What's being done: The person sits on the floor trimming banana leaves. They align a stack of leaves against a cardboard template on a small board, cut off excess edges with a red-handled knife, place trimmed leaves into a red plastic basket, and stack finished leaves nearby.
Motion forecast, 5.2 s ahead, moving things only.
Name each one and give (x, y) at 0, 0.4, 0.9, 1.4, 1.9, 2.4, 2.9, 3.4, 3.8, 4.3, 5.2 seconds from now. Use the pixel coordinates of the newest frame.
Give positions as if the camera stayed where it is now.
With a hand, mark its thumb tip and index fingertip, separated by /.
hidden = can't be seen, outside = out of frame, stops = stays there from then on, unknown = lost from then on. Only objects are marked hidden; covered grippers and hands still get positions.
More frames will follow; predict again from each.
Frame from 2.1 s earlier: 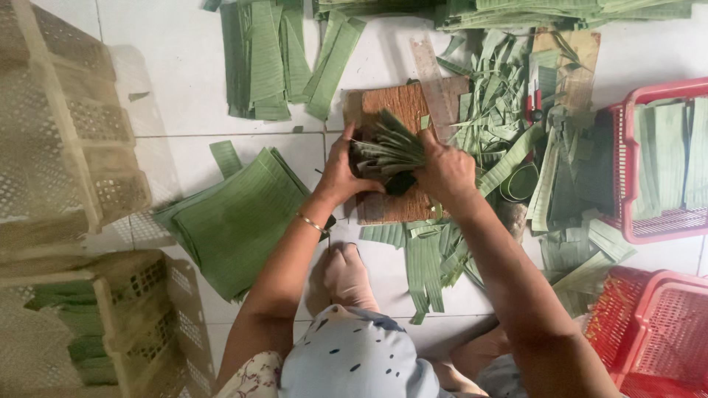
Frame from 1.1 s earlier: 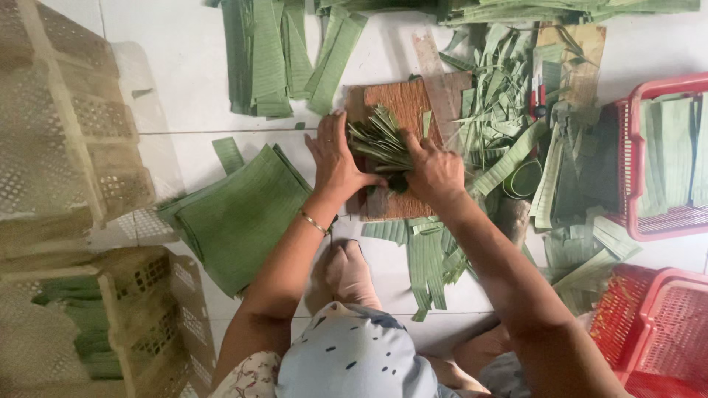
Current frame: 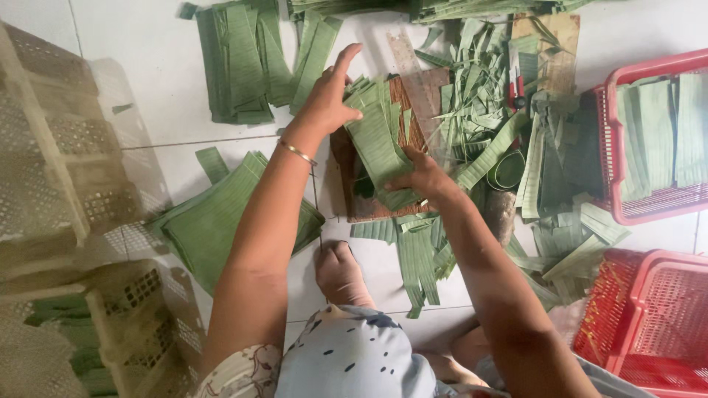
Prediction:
stack of banana leaf strips: (379, 142) (380, 139) (381, 141) (382, 142) (381, 144) (380, 145) (378, 144) (371, 139) (369, 134) (376, 142) (364, 138)
clear ruler: (414, 88) (414, 88) (417, 103) (384, 150) (396, 155) stops
red-handled knife: (515, 86) (515, 86) (515, 86) (515, 86) (514, 89) (550, 61) (438, 131) (384, 121) (381, 121) (429, 215) (377, 110)
narrow banana leaf offcut: (491, 153) (491, 153) (491, 153) (491, 153) (491, 153) (510, 116) (433, 191) (410, 202) (396, 209) (394, 203) (391, 192)
left hand: (363, 118)/(361, 46) (376, 141)/(376, 118) (380, 155)/(373, 130) (375, 158)/(359, 115) (380, 169)/(367, 121) (381, 174)/(359, 122) (369, 177)/(360, 117) (374, 170)/(362, 118) stops
right hand: (389, 187)/(400, 148) (380, 185)/(399, 144) (455, 170)/(461, 166) (407, 197)/(410, 199) (517, 103)/(527, 95) (544, 80)/(550, 82) (425, 150)/(436, 142) (383, 163)/(387, 151) (382, 149)/(387, 148) (425, 237)/(433, 224) (371, 132)/(375, 128)

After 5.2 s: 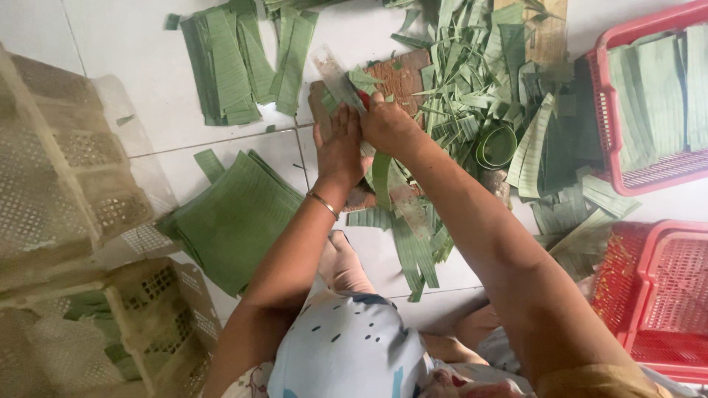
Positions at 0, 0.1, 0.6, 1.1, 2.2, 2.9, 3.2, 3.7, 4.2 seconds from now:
stack of banana leaf strips: (356, 127) (360, 126) (367, 136) (361, 131) (365, 141) (366, 141) (365, 143) (359, 134) (356, 134)
clear ruler: (368, 142) (371, 139) (373, 140) (369, 140) (373, 147) (374, 144) (373, 143) (364, 133) (433, 103)
red-handled knife: (363, 98) (370, 111) (425, 170) (368, 105) (387, 94) (451, 101) (451, 118) stops
narrow banana leaf offcut: (382, 179) (382, 193) (386, 186) (390, 179) (404, 187) (436, 193) (433, 198) hidden hidden
right hand: (363, 121)/(368, 116) (371, 134)/(374, 123) (429, 187)/(441, 179) (367, 121)/(378, 115) (384, 110)/(397, 101) (441, 120)/(457, 111) (378, 108)/(367, 76) (373, 176)/(372, 128) (354, 151)/(375, 116)

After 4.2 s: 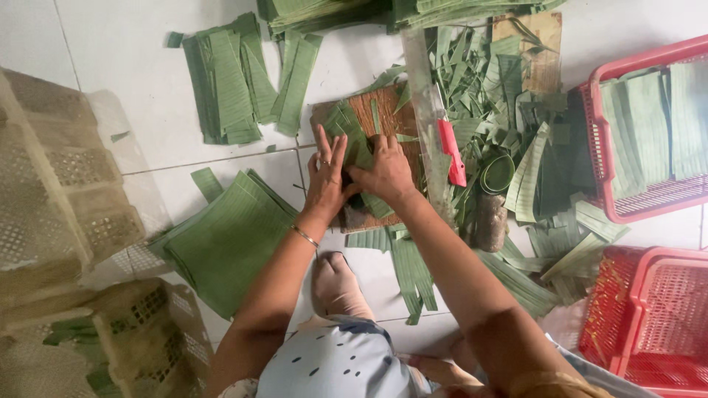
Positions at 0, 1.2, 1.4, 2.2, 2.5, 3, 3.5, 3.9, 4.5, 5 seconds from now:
stack of banana leaf strips: (356, 155) (384, 147) (388, 158) (371, 170) (132, 258) (98, 388) (89, 364) (80, 342) stops
stack of banana leaf strips: (227, 85) (227, 85) (227, 85) (227, 85) (227, 85) (227, 85) (227, 85) (238, 85) (262, 81) (277, 102)
long banana leaf piece: (297, 84) (297, 84) (297, 84) (297, 84) (297, 84) (297, 84) (297, 84) (297, 84) (292, 89) (307, 97)
left hand: (364, 185)/(343, 134) (370, 172)/(368, 159) (385, 186)/(387, 158) (379, 190)/(352, 142) (137, 246)/(146, 217) (86, 369)/(102, 350) (47, 173)/(3, 162) (240, 78)/(200, 89) (274, 82)/(234, 77) (284, 92)/(278, 87)
right hand: (353, 171)/(373, 137) (381, 167)/(403, 144) (381, 174)/(395, 146) (521, 111)/(534, 70) (532, 123)/(555, 120) (534, 138)/(557, 120) (579, 107)/(603, 86) (356, 110)/(352, 105) (290, 74)/(299, 60) (291, 91)/(305, 78)

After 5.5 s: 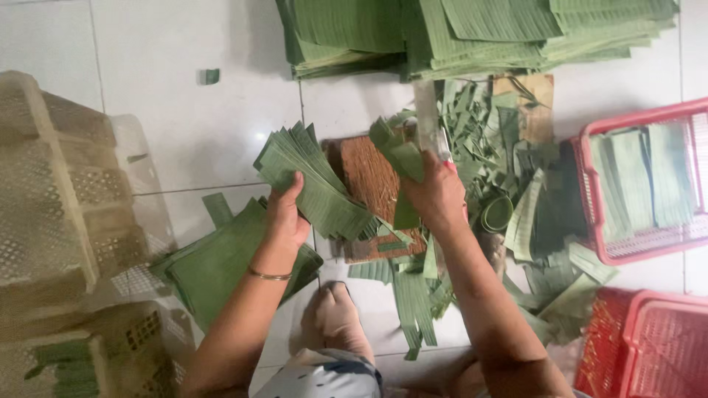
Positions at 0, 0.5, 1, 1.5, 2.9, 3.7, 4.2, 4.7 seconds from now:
stack of banana leaf strips: (315, 186) (359, 203) (366, 203) (357, 184) (364, 188) (359, 191) (366, 195) (348, 213)
long banana leaf piece: (403, 166) (421, 200) (492, 185) (521, 231) stops
left hand: (299, 176)/(299, 164) (342, 193)/(347, 177) (333, 190)/(357, 179) (315, 199)/(366, 182) (310, 200)/(372, 187) (304, 201)/(365, 182) (303, 199)/(352, 181) (333, 189)/(375, 189)
right hand: (409, 181)/(423, 165) (417, 209)/(436, 168) (483, 185)/(506, 158) (366, 230)/(371, 214) (363, 237)/(366, 228) (350, 233)/(354, 218) (460, 173)/(469, 196) (360, 243)/(369, 196)

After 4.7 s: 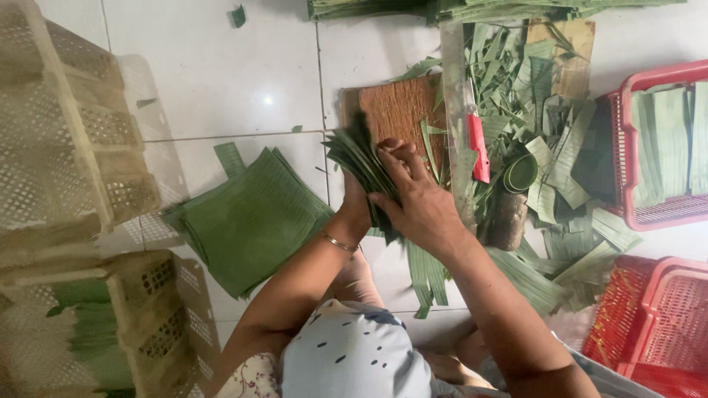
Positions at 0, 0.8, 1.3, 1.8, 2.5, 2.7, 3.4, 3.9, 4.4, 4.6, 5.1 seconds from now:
stack of banana leaf strips: (365, 166) (374, 172) (377, 171) (376, 173) (376, 166) (381, 168) (377, 160) (375, 160) (378, 142) (381, 140) (388, 145)
left hand: (348, 145)/(392, 146) (353, 142)/(405, 137) (358, 146)/(387, 145) (357, 144)/(384, 147) (345, 146)/(380, 143) (340, 146)/(379, 140) (347, 142)/(387, 138) (341, 144)/(388, 136) (357, 148)/(383, 139) (358, 150)/(352, 135) (350, 156)/(356, 145)
right hand: (376, 198)/(387, 150) (396, 180)/(401, 133) (395, 186)/(422, 135) (385, 190)/(419, 129) (403, 180)/(404, 174) (519, 150)/(525, 144) (389, 180)/(399, 160) (396, 188)/(399, 177) (390, 180)/(412, 121) (409, 165)/(404, 131) (396, 170)/(406, 133)

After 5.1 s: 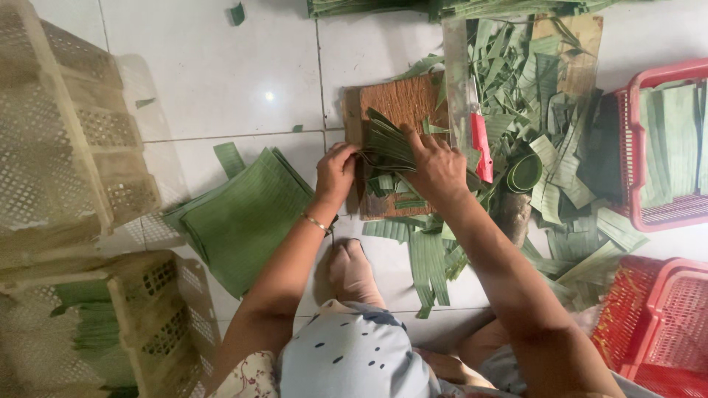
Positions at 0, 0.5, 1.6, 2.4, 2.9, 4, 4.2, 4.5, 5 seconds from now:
clear ruler: (459, 122) (459, 122) (459, 122) (457, 119) (446, 124) (409, 172) stops
left hand: (352, 155)/(358, 144) (383, 177)/(369, 108) (369, 154)/(366, 145) (391, 144)/(388, 126) (394, 166)/(384, 131) (399, 178)/(392, 127) (397, 181)/(392, 129) (397, 184)/(391, 127) (399, 183)/(390, 121)
right hand: (398, 169)/(408, 132) (397, 171)/(409, 145) (406, 176)/(424, 147) (432, 174)/(450, 165) (457, 195)/(462, 190) (440, 202)/(439, 204) (496, 185)/(502, 187) (442, 199)/(455, 204) (414, 214)/(424, 216)

